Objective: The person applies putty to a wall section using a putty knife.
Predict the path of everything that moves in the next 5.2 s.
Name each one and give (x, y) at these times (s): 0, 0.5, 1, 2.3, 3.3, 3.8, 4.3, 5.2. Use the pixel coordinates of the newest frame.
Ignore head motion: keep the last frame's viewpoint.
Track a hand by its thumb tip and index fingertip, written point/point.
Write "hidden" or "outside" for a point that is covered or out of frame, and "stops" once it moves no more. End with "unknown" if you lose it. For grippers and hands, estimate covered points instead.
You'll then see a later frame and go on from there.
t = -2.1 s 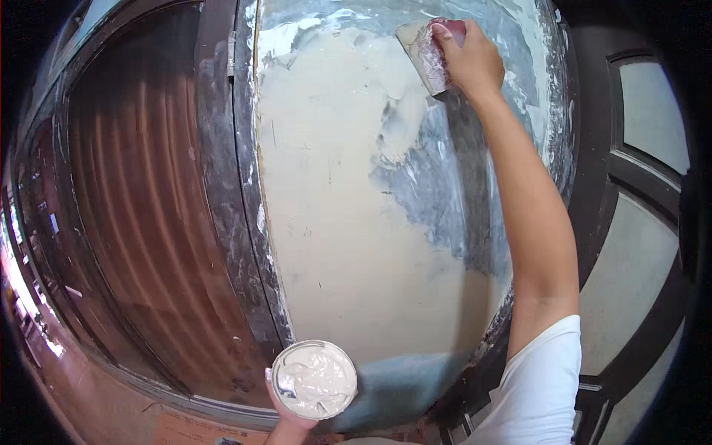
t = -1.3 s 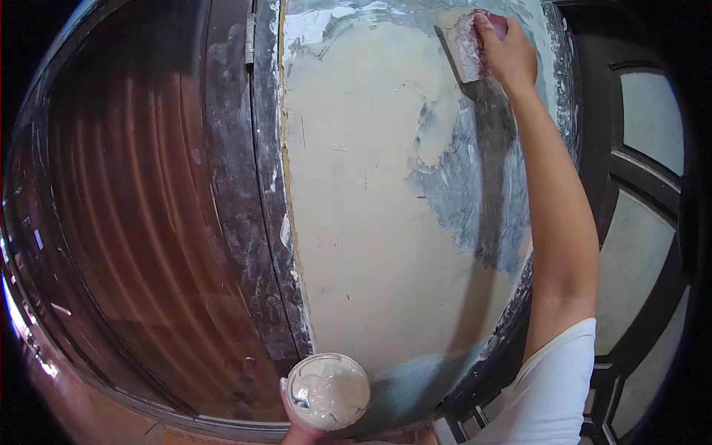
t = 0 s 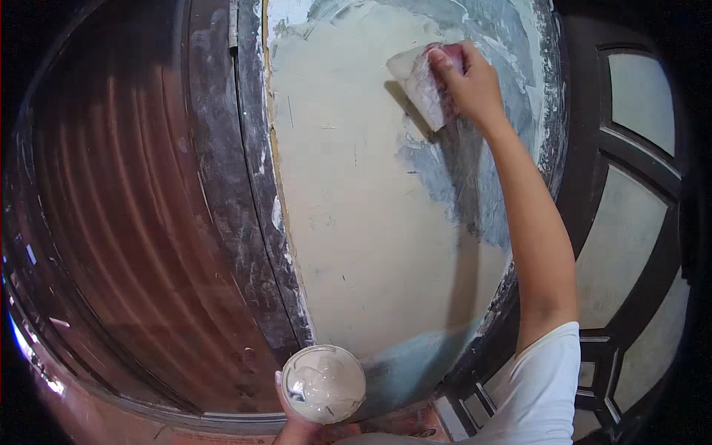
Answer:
red-handled putty knife: (428, 83) (458, 70) (427, 97) (443, 340) (434, 342) (417, 348) (435, 322) (460, 305)
round can of putty: (323, 384) (349, 381) (362, 380) (388, 382) (388, 374) (353, 378) (359, 374) (351, 380)
left hand: (274, 373)/(312, 355) (298, 372)/(334, 351) (312, 375)/(349, 350) (336, 391)/(365, 360) (341, 395)/(363, 352) (302, 391)/(330, 355) (306, 374)/(339, 349) (301, 373)/(334, 353)
right hand: (441, 50)/(458, 50) (457, 48)/(470, 51) (442, 68)/(452, 61) (439, 326)/(437, 321) (431, 331)/(426, 309) (436, 343)/(432, 334) (440, 323)/(441, 319) (466, 301)/(467, 302)

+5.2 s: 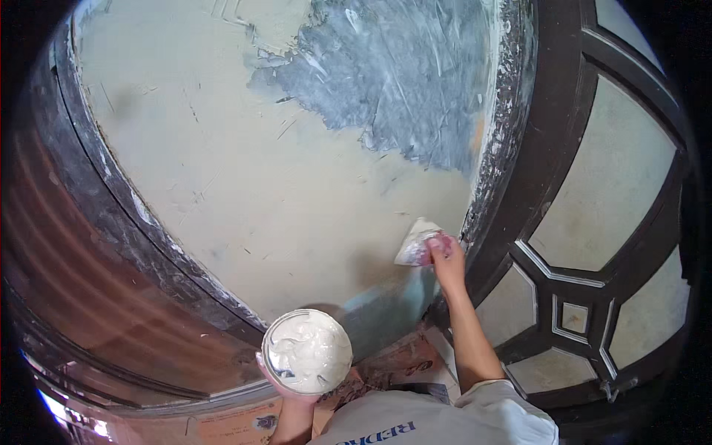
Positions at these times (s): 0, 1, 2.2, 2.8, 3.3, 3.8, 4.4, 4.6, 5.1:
red-handled putty knife: (423, 245) (438, 268) (435, 265) (434, 285) (425, 262) (407, 255) (446, 251) (441, 250) (394, 289)
round can of putty: (307, 353) (313, 354) (351, 339) (370, 335) (386, 329) (387, 333) (372, 314) (355, 317) (300, 327)
left hand: (253, 355)/(283, 325) (259, 352)/(294, 325) (299, 336)/(333, 310) (320, 335)/(351, 306) (336, 333)/(367, 305) (340, 338)/(369, 308) (322, 326)/(348, 290) unknown
right hand: (429, 240)/(431, 239) (449, 259)/(443, 259) (443, 257)/(442, 253) (440, 281)/(438, 284) (428, 260)/(433, 260) (419, 258)/(423, 253) (455, 251)/(457, 244) (456, 246)/(458, 241) (406, 263)/(398, 253)

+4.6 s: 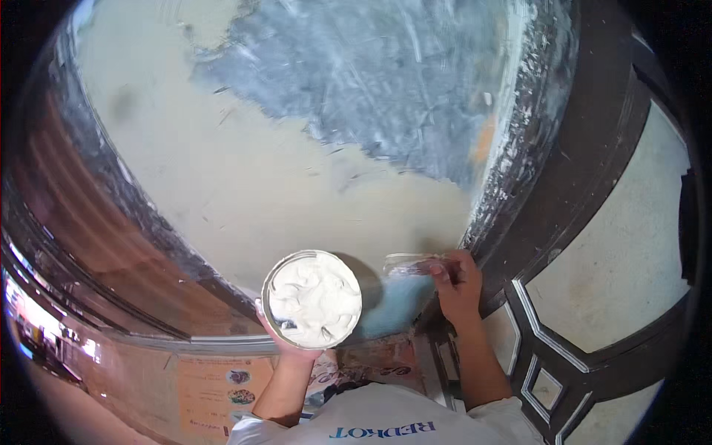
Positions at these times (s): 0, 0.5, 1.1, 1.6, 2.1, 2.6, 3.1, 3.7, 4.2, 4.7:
red-handled putty knife: (415, 265) (337, 292) (255, 282) (243, 285) (288, 278) (353, 260) (390, 265) (318, 306) (253, 294) (236, 292)
round can of putty: (303, 306) (240, 298) (231, 313) (246, 304) (246, 307) (276, 312) (283, 308) (278, 319) (239, 321) (207, 321)
right hand: (432, 266)/(438, 261) (354, 269)/(352, 257) (264, 267)/(262, 245) (258, 290)/(235, 274) (302, 313)/(285, 305) (360, 293)/(349, 285) (405, 258)/(407, 245) (338, 301)/(322, 281) (266, 292)/(255, 268) (268, 289)/(251, 279)

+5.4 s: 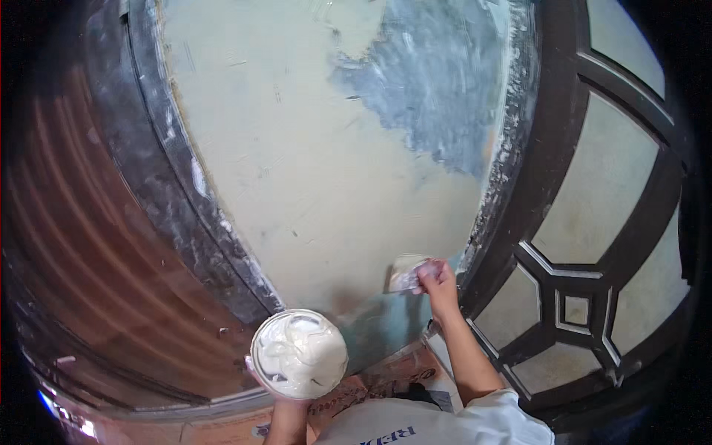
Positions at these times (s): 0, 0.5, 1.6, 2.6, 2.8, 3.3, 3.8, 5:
red-handled putty knife: (413, 274) (466, 208) (366, 76) (353, 88) (390, 20) (340, 22) outside (366, 50)
round can of putty: (298, 355) hidden hidden hidden (330, 333) (327, 334) (323, 338) hidden
right hand: (418, 270)/(421, 263) (470, 202)/(474, 194) (374, 61)/(393, 41) (359, 61)/(376, 39) (387, 10)/(406, 1) (351, 3)/outside outside (383, 12)/outside

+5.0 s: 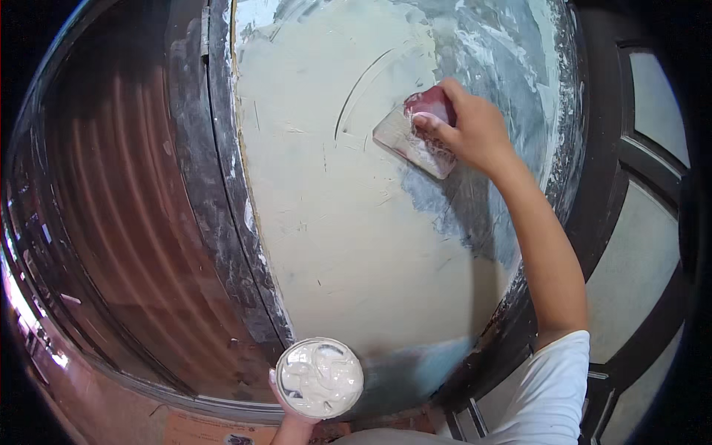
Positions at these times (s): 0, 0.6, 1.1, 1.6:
red-handled putty knife: (416, 131) (468, 78) (417, 71) (400, 100)
right hand: (433, 96)/(453, 80) (465, 61)/(486, 56) (413, 53)/(436, 40) (417, 67)/(438, 55)

